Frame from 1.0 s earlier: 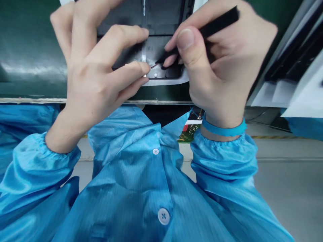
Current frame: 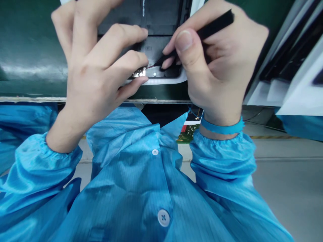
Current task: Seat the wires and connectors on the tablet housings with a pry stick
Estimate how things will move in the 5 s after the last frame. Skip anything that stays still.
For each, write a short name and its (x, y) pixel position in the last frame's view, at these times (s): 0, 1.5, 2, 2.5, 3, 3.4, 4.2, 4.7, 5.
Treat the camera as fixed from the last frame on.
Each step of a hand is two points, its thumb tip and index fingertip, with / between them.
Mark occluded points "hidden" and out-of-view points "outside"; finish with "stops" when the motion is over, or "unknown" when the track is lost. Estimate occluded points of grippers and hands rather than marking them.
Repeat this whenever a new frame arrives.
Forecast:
black pry stick: (195, 39) (168, 36) (172, 34) (188, 47) (189, 44) (184, 46) (183, 47) (177, 48) (187, 36)
tablet housing on white sheet: (143, 17) (138, 23) (139, 19) (141, 11) (139, 0) outside outside outside outside
left hand: (139, 80)/(150, 69) (142, 87)/(145, 71) (129, 82)/(135, 50) (129, 72)/(138, 47) (141, 88)/(145, 77) (135, 84)/(145, 72) (132, 85)/(135, 70) (134, 86)/(136, 71) (136, 82)/(140, 75)
right hand: (180, 28)/(161, 57) (149, 26)/(147, 56) (161, 13)/(151, 58) (178, 36)/(158, 64) (177, 30)/(157, 63) (171, 35)/(154, 61) (170, 30)/(158, 63) (163, 32)/(156, 63) (177, 18)/(166, 55)

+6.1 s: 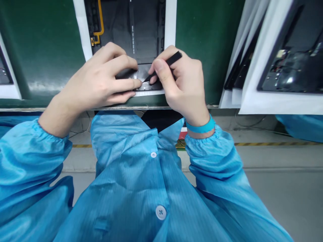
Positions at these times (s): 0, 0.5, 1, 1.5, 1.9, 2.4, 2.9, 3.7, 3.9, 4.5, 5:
black pry stick: (163, 68) (161, 68) (162, 68) (162, 68) (162, 68) (158, 69) (173, 56) (178, 62) (173, 66) (166, 66) (170, 60)
left hand: (139, 93)/(137, 87) (132, 96)/(140, 83) (133, 97)/(142, 84) (133, 95)/(141, 85) (133, 96)/(143, 86) (136, 93)/(139, 88) (133, 92)/(143, 87) (132, 92)/(148, 81) (132, 93)/(146, 85) (135, 92)/(145, 84) (135, 92)/(143, 84)
right hand: (155, 57)/(150, 78) (152, 60)/(150, 80) (151, 60)/(150, 79) (151, 59)/(148, 78) (151, 61)/(150, 79) (146, 63)/(147, 80) (164, 46)/(157, 69) (176, 50)/(161, 69) (166, 55)/(155, 74) (155, 54)/(150, 76) (162, 48)/(155, 70)

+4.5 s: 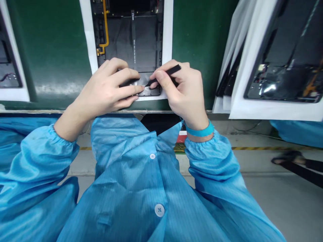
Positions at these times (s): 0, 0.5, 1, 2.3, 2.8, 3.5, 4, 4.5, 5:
black pry stick: (164, 75) (167, 70) (172, 70) (169, 72) (162, 79) (158, 79) (154, 88) (160, 79) (160, 79)
tablet housing on white sheet: (130, 40) (130, 41) (130, 41) (124, 50) (131, 41) (129, 47) (133, 51) (128, 39) (128, 46)
left hand: (136, 97)/(145, 90) (136, 97)/(144, 90) (139, 95)/(147, 87) (132, 97)/(136, 90) (133, 97)/(140, 92) (132, 100)/(141, 95) (133, 102)/(139, 95) (133, 98)/(142, 90) (134, 96)/(141, 94)
right hand: (154, 66)/(150, 83) (160, 61)/(154, 78) (169, 57)/(157, 75) (164, 53)/(158, 79) (152, 70)/(147, 86) (144, 82)/(146, 92) (132, 83)/(141, 93) (151, 75)/(146, 87) (152, 74)/(146, 88)

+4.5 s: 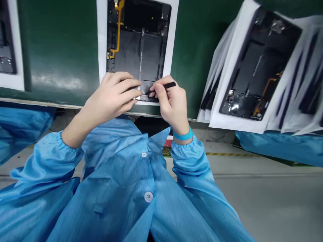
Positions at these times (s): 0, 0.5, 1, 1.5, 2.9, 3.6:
black pry stick: (161, 88) (162, 88) (161, 89) (161, 89) (176, 87) (187, 79)
tablet housing on white sheet: (138, 50) (137, 55) (137, 57) (137, 58) (136, 54) hidden
left hand: (135, 100)/(143, 95) (136, 99)/(142, 98) (138, 99)/(144, 98) (137, 99)/(143, 99) (127, 89)/(129, 76) unknown
right hand: (155, 84)/(148, 93) (156, 84)/(148, 93) (156, 84)/(148, 93) (156, 83)/(149, 94) (174, 77)/(162, 90) (200, 69)/(176, 79)

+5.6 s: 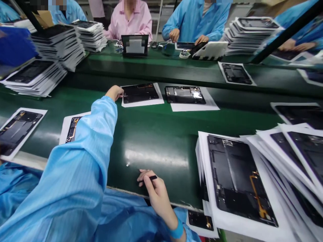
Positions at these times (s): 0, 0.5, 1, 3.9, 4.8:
black pry stick: (149, 179) (151, 178) (158, 173) (186, 182) hidden
tablet housing on white sheet: (140, 93) hidden hidden (149, 166) (149, 166)
tablet housing on white sheet: (185, 95) (185, 95) (185, 95) (167, 86) (257, 191)
right hand: (144, 174)/(138, 183) (147, 174)/(139, 181) (162, 167)/(153, 172) (184, 178)/(173, 177) outside/(223, 220)

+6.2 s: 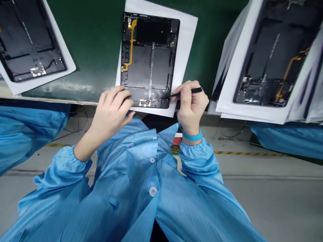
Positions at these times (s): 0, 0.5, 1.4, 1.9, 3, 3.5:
black pry stick: (187, 93) (187, 92) (185, 93) (179, 92) (179, 91) (184, 90)
left hand: (133, 110)/(132, 103) (135, 106)/(131, 105) (129, 97)/(128, 94) (150, 107)/(153, 102) (150, 105)/(155, 101) (150, 105)/(158, 99)
right hand: (186, 86)/(171, 96) (187, 85)/(172, 94) (186, 86)/(170, 95) (176, 88)/(166, 96) (175, 87)/(165, 96) (182, 84)/(167, 94)

